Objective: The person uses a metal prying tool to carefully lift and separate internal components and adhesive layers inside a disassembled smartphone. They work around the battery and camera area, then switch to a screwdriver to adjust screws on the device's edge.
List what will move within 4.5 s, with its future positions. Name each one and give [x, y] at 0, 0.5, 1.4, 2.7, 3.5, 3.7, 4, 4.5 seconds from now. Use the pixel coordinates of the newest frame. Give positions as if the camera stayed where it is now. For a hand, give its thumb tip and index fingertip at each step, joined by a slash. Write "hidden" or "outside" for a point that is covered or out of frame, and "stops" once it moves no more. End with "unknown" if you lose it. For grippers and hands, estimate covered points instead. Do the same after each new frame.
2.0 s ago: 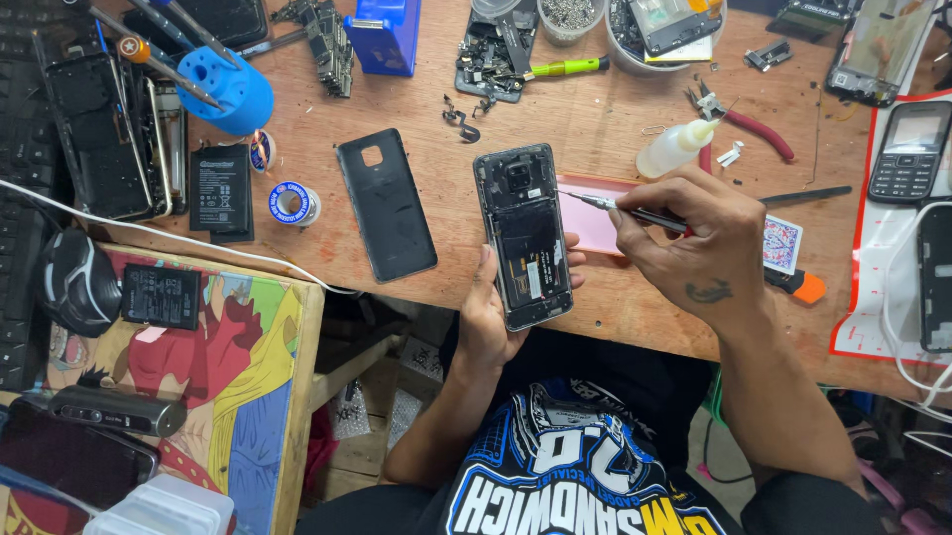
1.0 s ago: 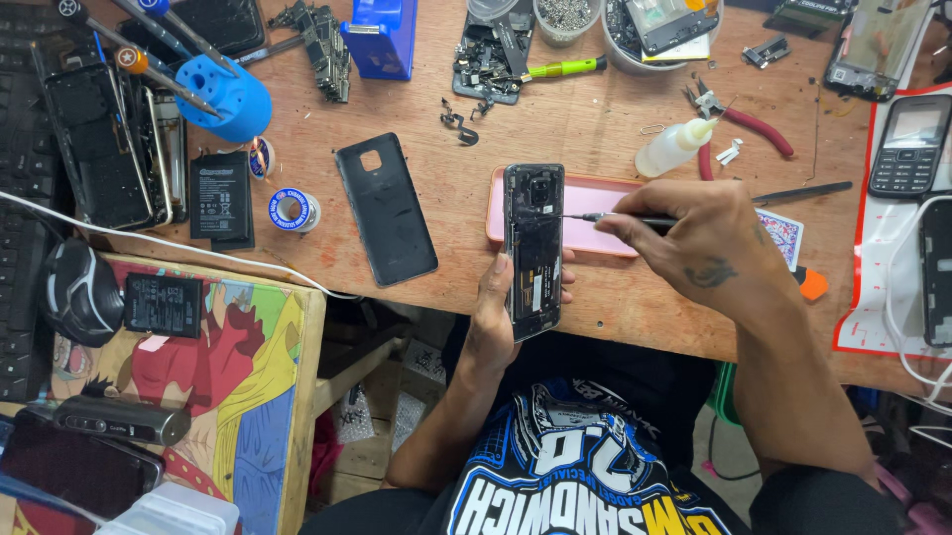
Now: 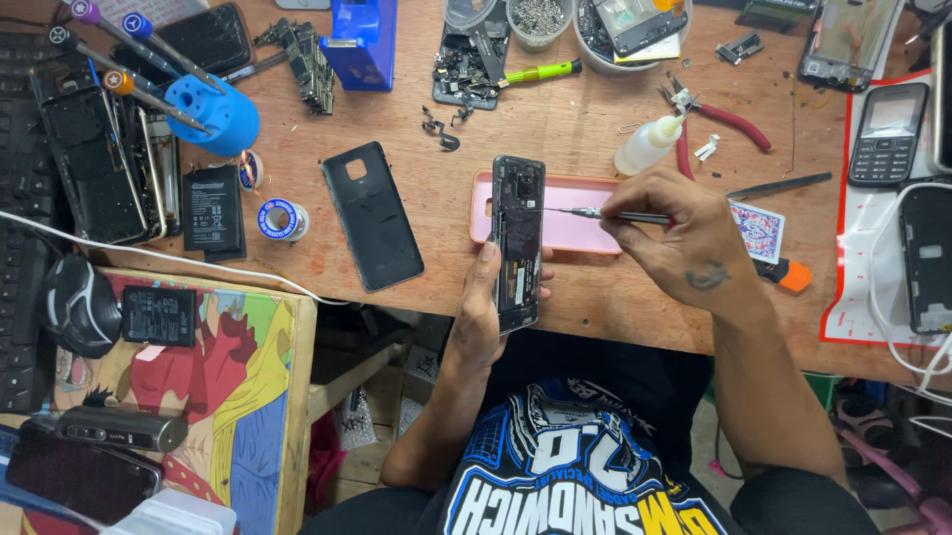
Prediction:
black smartphone with back removed: [518, 244] [543, 218] [519, 245] [525, 242] [535, 238] [532, 218] [547, 224] [519, 239]
metal precision screwdriver with red cap: [613, 215] [660, 202] [634, 227] [602, 221] [624, 220] [643, 219] [611, 217] [641, 213]
left hand: [485, 245]/[534, 236] [534, 250]/[530, 203] [478, 241]/[536, 233] [498, 243]/[536, 226] [510, 241]/[540, 216] [523, 243]/[524, 199] [558, 253]/[537, 200] [480, 240]/[537, 228]
right hand: [609, 228]/[607, 211] [652, 205]/[675, 192] [626, 230]/[639, 226] [606, 234]/[609, 187] [613, 233]/[621, 216] [635, 229]/[647, 215] [606, 233]/[619, 219] [637, 219]/[658, 217]

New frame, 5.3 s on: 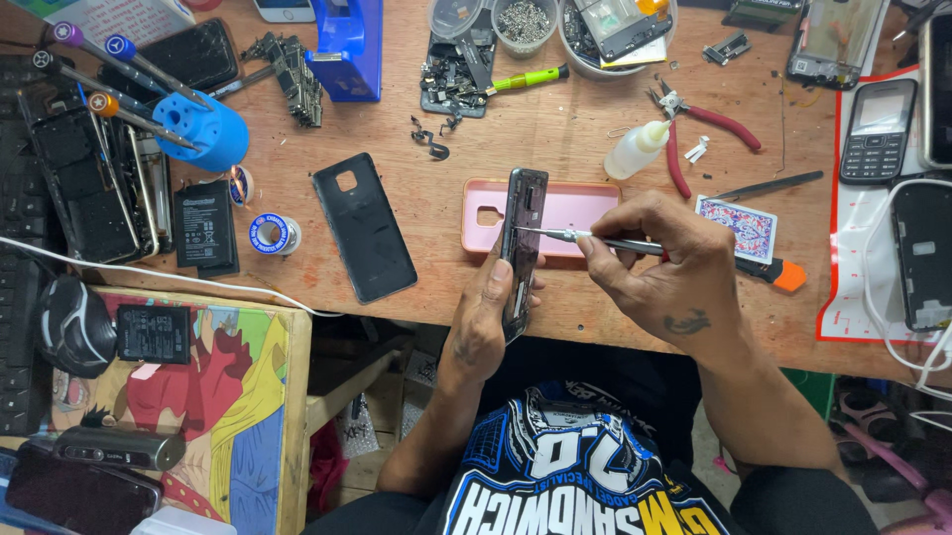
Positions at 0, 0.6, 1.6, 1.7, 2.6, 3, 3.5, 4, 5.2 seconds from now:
black smartphone with back removed: [522, 253] [521, 251] [538, 239] [538, 239] [511, 273] stops
metal precision screwdriver with red cap: [595, 239] [593, 236] [604, 234] [615, 233] [625, 233] [611, 225] [607, 229] [608, 230] [618, 231]
left hand: [495, 263]/[531, 236] [509, 256]/[531, 224] [546, 284]/[529, 217] [549, 282]/[532, 206] [516, 271]/[542, 254] [514, 269]/[545, 252] [523, 280]/[538, 253] [524, 280]/[529, 240] [521, 273]/[546, 254]
right hand: [584, 241]/[598, 229] [595, 246]/[602, 187] [601, 250]/[607, 234] [612, 244]/[628, 225] [618, 237]/[630, 230] [603, 229]/[612, 222] [599, 227]/[611, 220] [603, 239]/[614, 185] [609, 239]/[614, 223]

